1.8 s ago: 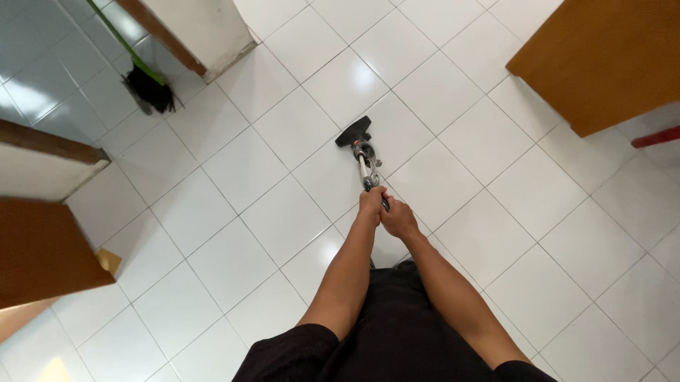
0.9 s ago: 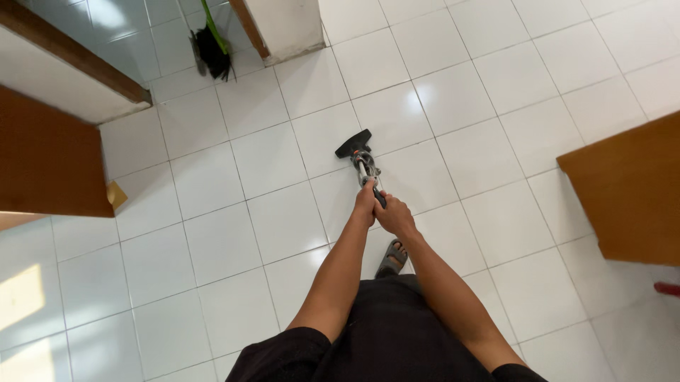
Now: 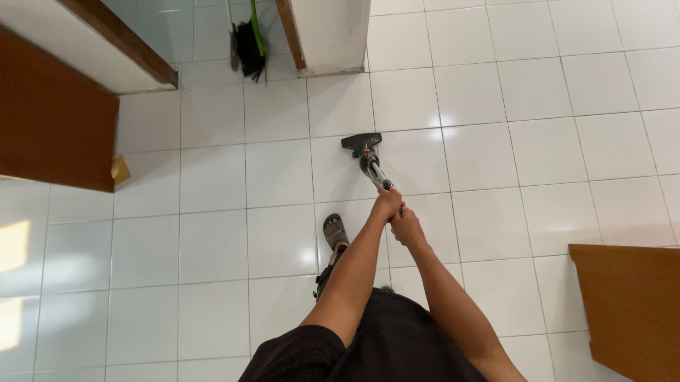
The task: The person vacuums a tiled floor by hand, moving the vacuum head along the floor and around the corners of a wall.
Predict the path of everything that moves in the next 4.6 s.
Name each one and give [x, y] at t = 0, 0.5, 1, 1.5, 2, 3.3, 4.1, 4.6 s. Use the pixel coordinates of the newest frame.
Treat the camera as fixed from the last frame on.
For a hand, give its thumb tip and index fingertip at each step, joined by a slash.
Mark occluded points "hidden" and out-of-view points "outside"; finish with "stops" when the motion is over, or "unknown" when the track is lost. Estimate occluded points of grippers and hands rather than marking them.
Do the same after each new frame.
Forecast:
black and silver stick vacuum cleaner: [371, 166] [349, 106] [347, 67] [358, 11] outside [286, 37] [265, 40] [281, 36]
left hand: [393, 187]/[389, 193] [370, 123]/[373, 134] [361, 88]/[364, 100] [371, 31]/[372, 45] outside/[379, 10] [296, 43]/[295, 49] [278, 48]/[279, 56] [287, 45]/[291, 56]
right hand: [394, 206]/[390, 221] [364, 132]/[364, 152] [358, 99]/[357, 115] [371, 28]/[368, 48] outside/[368, 4] [353, 49]/[351, 66] [329, 43]/[328, 58] [351, 34]/[347, 51]

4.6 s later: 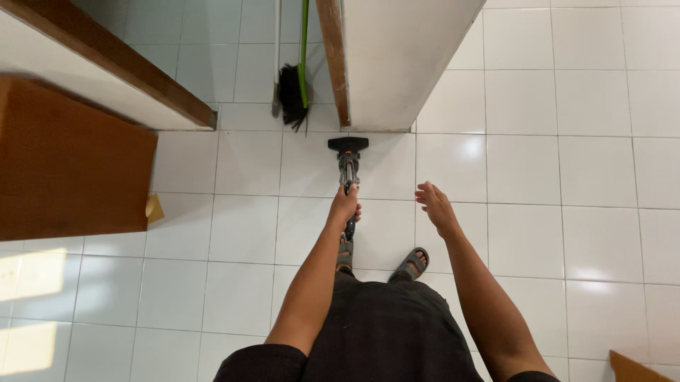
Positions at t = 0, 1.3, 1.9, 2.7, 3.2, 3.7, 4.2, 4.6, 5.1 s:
black and silver stick vacuum cleaner: [348, 171] [359, 259] [373, 297] [454, 339] [456, 320] [430, 266] [427, 235] [444, 209] [465, 183]
left hand: [354, 185]/[355, 191] [367, 289]/[363, 295] [387, 343]/[376, 331] [467, 368]/[458, 363] [463, 337]/[449, 319] [431, 282]/[426, 277] [427, 255]/[423, 250] [443, 222]/[437, 220] [474, 195]/[466, 195]
right hand: [428, 184]/[417, 188] [429, 278]/[417, 272] [461, 313]/[445, 301] [545, 359]/[520, 346] [534, 334]/[509, 323] [511, 287]/[489, 278] [495, 262]/[474, 255] [549, 242]/[522, 235] [607, 210]/[575, 205]

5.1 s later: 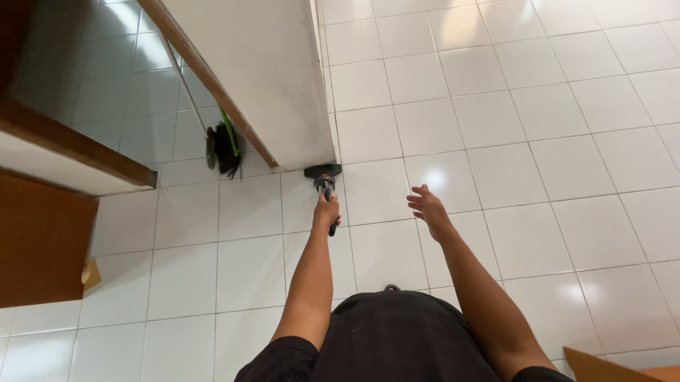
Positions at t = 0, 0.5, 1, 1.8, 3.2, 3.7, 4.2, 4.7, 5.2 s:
black and silver stick vacuum cleaner: [325, 186] [336, 180] [342, 187] [327, 260] [460, 375] [492, 380] [464, 347] [427, 314] [409, 280]
left hand: [332, 194]/[332, 197] [338, 189]/[338, 194] [345, 206]/[344, 211] [332, 285]/[332, 286] outside outside [417, 371]/[407, 358] [372, 336]/[366, 326] [362, 317]/[358, 308]
right hand: [425, 185]/[413, 188] [435, 189]/[422, 195] [439, 207]/[425, 213] [399, 278]/[387, 279] outside outside outside/[516, 362] [478, 337]/[473, 321] [447, 305]/[449, 289]

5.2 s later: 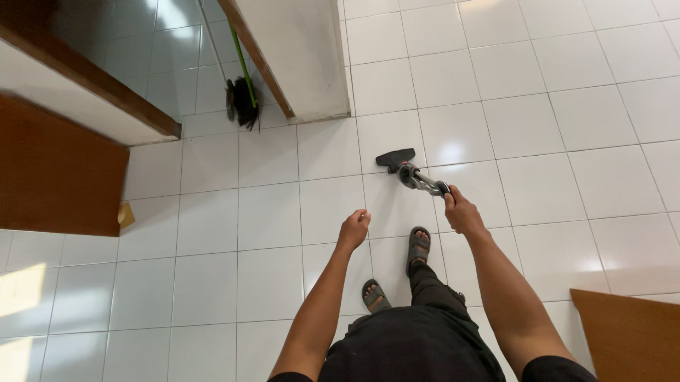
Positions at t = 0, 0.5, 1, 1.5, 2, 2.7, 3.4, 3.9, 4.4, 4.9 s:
black and silver stick vacuum cleaner: [412, 177] [414, 132] [415, 91] [397, 64] [371, 37] [357, 24] [390, 52] [457, 85] [462, 80] [438, 50]
left hand: [368, 214]/[365, 211] [375, 166]/[371, 166] [383, 130]/[377, 134] [373, 105]/[368, 109] [356, 70]/[354, 76] [346, 66]/[347, 75] [383, 80]/[383, 88] [460, 116]/[456, 120] [485, 105]/[484, 114] [457, 66]/[455, 76]
right hand: [447, 194]/[450, 185] [443, 150]/[444, 144] [449, 104]/[449, 99] [428, 78]/[426, 76] [394, 55]/[398, 53] [370, 47]/[376, 44] [412, 76]/[419, 81] [484, 111]/[490, 120] [492, 101]/[492, 91] [474, 83]/[477, 73]

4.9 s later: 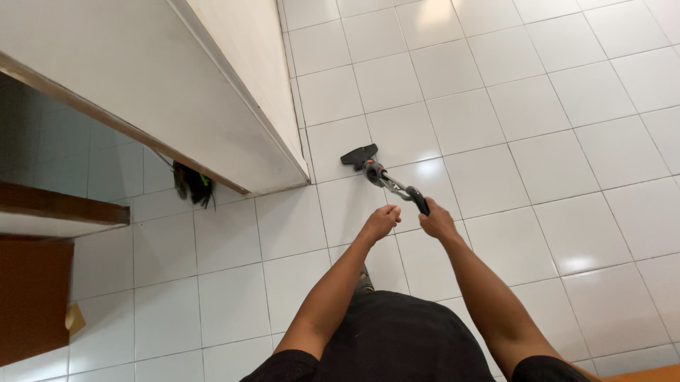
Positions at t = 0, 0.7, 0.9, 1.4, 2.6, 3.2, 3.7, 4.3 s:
black and silver stick vacuum cleaner: [380, 176] [385, 133] [389, 122] [379, 107] [344, 123] [305, 116] [300, 97] [312, 70]
left hand: [398, 209]/[400, 212] [409, 163]/[409, 169] [416, 143]/[415, 148] [391, 145]/[393, 151] [374, 136]/[377, 142] [320, 144]/[306, 140] [312, 120]/[297, 111] [323, 92]/[308, 86]
right hand: [421, 215]/[424, 201] [449, 152]/[442, 135] [461, 126]/[451, 113] [449, 89]/[428, 85] [378, 147]/[375, 141] [325, 139]/[320, 137] [345, 109]/[344, 114] [371, 73]/[367, 80]

